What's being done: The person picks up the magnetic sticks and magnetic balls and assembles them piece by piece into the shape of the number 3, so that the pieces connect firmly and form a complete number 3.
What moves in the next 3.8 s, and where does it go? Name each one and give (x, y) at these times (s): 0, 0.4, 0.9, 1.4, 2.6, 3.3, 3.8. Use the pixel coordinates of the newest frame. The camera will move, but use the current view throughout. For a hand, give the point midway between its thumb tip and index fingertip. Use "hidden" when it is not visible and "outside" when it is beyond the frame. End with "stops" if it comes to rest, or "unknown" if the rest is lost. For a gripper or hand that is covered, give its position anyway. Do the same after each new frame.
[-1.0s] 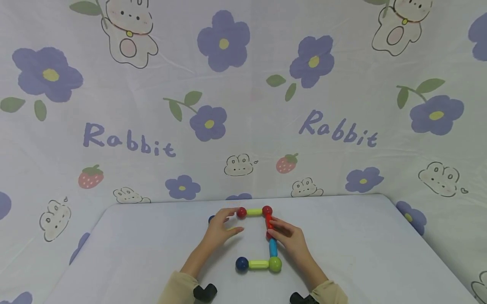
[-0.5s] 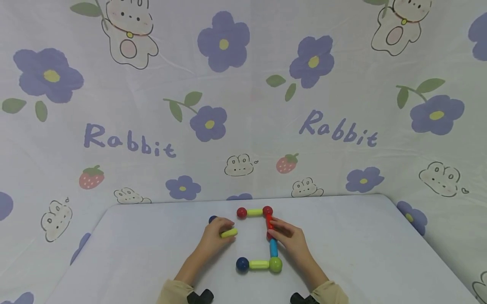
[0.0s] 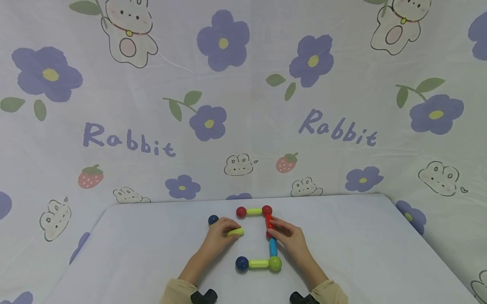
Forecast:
light green magnetic stick: (236, 232) (244, 233) (252, 232) (255, 232) stops
left hand: (244, 224) (252, 225) (259, 225) (262, 225) (243, 210) (225, 211) (231, 215)

